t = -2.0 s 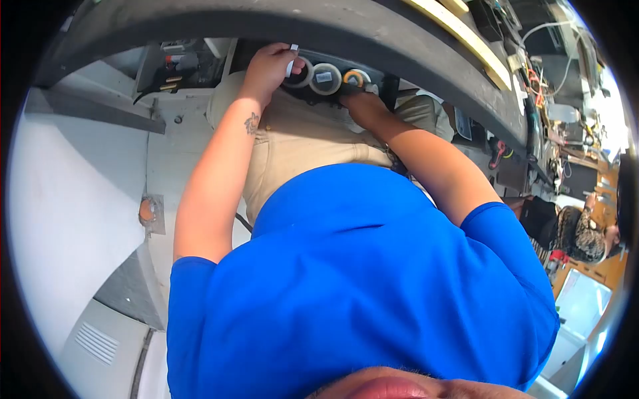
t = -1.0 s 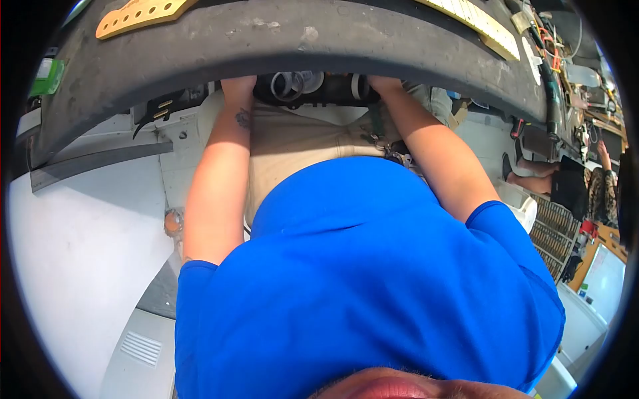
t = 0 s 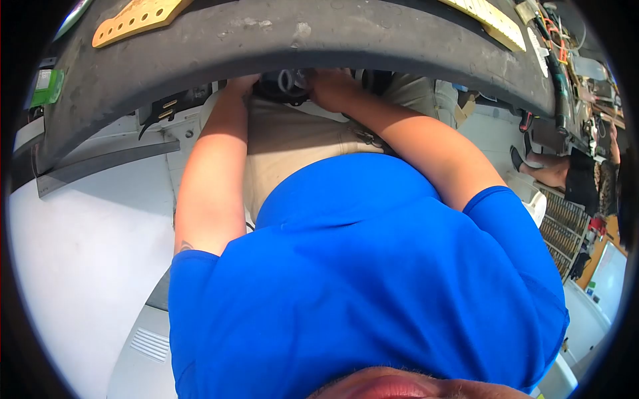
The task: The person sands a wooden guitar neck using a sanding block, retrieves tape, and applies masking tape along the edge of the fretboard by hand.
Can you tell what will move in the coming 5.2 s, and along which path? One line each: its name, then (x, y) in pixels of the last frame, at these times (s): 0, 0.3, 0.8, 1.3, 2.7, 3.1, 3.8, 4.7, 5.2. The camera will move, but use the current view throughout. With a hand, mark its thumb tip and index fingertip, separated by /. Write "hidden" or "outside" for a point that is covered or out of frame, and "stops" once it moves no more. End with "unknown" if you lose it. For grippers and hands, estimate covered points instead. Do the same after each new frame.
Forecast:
wide white masking tape roll: hidden hidden hidden hidden hidden (497, 49) outside hidden outside
black workbench drawer: (300, 91) (300, 91) (311, 72) hidden hidden hidden hidden hidden hidden
left hand: (270, 49)/(256, 32) (268, 46)/(254, 30) (263, 43)/(250, 30) (259, 34)/(249, 25) (287, 30)/(277, 21) (261, 100)/(281, 64) unknown
right hand: (310, 86)/(304, 68) (347, 58)/(349, 48) (362, 48)/(360, 38) (387, 88)/(388, 75) (415, 97)/(406, 80) (587, 76)/(574, 54) unknown

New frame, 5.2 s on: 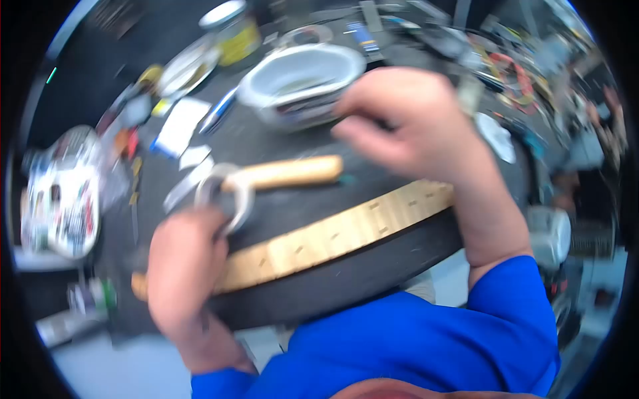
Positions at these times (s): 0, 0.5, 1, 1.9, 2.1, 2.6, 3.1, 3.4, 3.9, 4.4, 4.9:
narrow masking tape roll: hidden hidden (568, 95) (568, 95) (568, 95) (570, 91) (616, 162) (613, 222) (502, 383) (313, 375) outside
left hand: (211, 240)/(215, 224) (294, 206)/(299, 197) (598, 266)/(594, 257) (593, 154)/(589, 148) (597, 171)/(593, 167) (587, 217)/(580, 219) unknown
right hand: (347, 131)/(356, 114) (471, 188)/(481, 178) (611, 237)/(607, 241) (587, 116)/(586, 115) (575, 99)/(573, 98) (573, 94)/(574, 96) (612, 169)/(615, 164) (610, 227)/(614, 218) (561, 271)/(562, 265) (542, 339)/(542, 349) (559, 329)/(559, 331)

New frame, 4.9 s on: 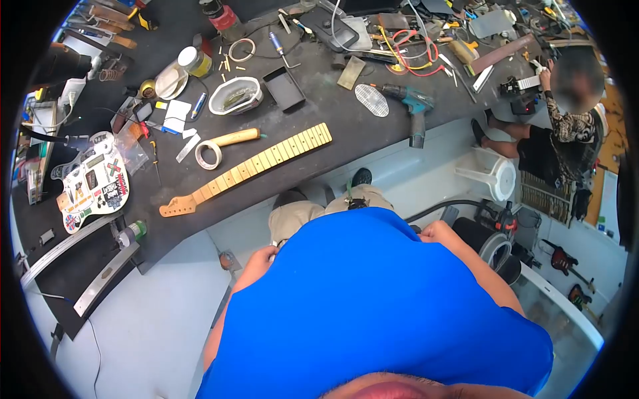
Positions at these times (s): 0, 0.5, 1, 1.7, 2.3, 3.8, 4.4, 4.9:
narrow masking tape roll: (277, 249) (280, 244) (283, 238) (275, 232) (269, 227) hidden (254, 200) (260, 196)
left hand: (283, 258)/(283, 256) (289, 268)/(292, 266) (294, 252)/(293, 246) (308, 235)/(306, 227) (277, 238)/(279, 233) (252, 218)/(247, 211) (265, 210)/(251, 198) (269, 207)/(262, 193)
right hand: (417, 239)/(422, 243) (417, 228)/(426, 232) (425, 242)/(427, 242) (430, 252)/(433, 247) (369, 205)/(372, 200) (289, 262)/(288, 255) (267, 195)/(263, 192) (265, 193)/(261, 188)

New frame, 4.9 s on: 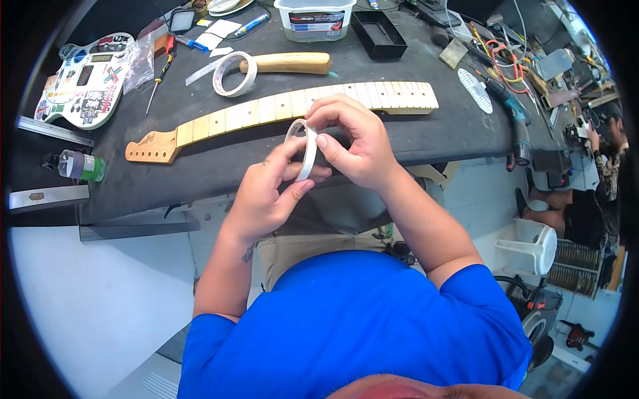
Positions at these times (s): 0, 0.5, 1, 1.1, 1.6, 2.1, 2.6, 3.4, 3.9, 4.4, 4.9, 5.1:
narrow masking tape roll: (302, 150) (295, 147) (299, 144) (299, 145) (300, 139) (286, 136) (224, 136) (222, 142) (186, 150) (170, 145) (159, 148) (157, 151)
long strip of masking tape: hidden hidden hidden hidden (344, 152) (365, 136) (345, 128) (336, 132) (321, 128) (301, 128) (307, 121) (311, 117)
left hand: (311, 181)/(310, 142) (302, 178)/(317, 142) (300, 170)/(310, 148) (302, 168)/(311, 149) (317, 172)/(317, 160) (296, 164)/(294, 153) (235, 167)/(231, 154) (232, 162)/(217, 170) (189, 171)/(186, 173) (178, 156)/(170, 170) (175, 154)/(170, 167) (175, 154)/(168, 162)
right hand: (318, 140)/(314, 124) (319, 143)/(314, 132) (325, 134)/(316, 118) (326, 140)/(316, 123) (368, 150)/(371, 146) (415, 133)/(420, 131) (435, 119)/(439, 119) (452, 114)/(454, 116) (446, 112)/(448, 114) (438, 114)/(440, 117) stops

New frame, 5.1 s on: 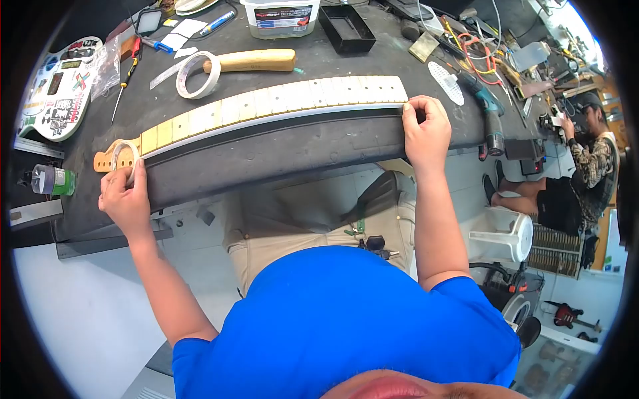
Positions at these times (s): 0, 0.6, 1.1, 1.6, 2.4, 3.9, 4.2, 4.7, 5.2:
narrow masking tape roll: (124, 160) (132, 161) (134, 164) (209, 116) (272, 153) (124, 113) stops
long strip of masking tape: (275, 117) (259, 121) (270, 133) (290, 196) (270, 226) (268, 118) (262, 120) (257, 121) (257, 120)
left hand: (141, 162)/(134, 171) (137, 164)/(135, 180) (136, 171)/(137, 181) (226, 175)/(228, 147) (237, 184)/(258, 181) (143, 159)/(141, 152) (141, 158)/(137, 152) stops
right hand: (408, 105)/(409, 107) (410, 102)/(412, 104) (437, 122)/(435, 121) (393, 169)/(398, 155) (272, 207)/(270, 203) (409, 103)/(414, 103) stops

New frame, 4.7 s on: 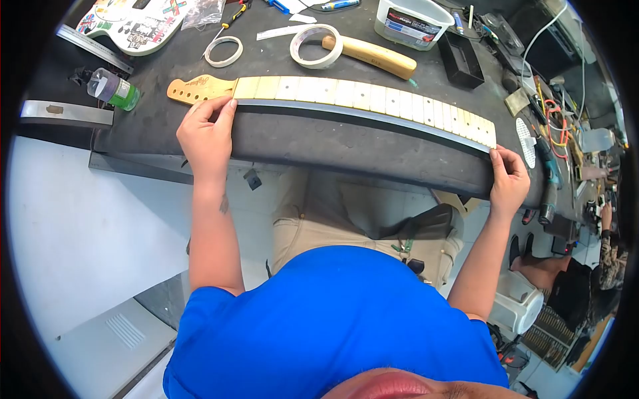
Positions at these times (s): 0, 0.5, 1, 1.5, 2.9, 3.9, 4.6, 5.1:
left hand: (232, 101)/(228, 96) (232, 100)/(227, 95) (232, 102)/(239, 85) (231, 100)/(239, 88) (234, 99)/(239, 88) (249, 100)/(232, 96) (252, 100)/(237, 95) (261, 97)/(248, 80)

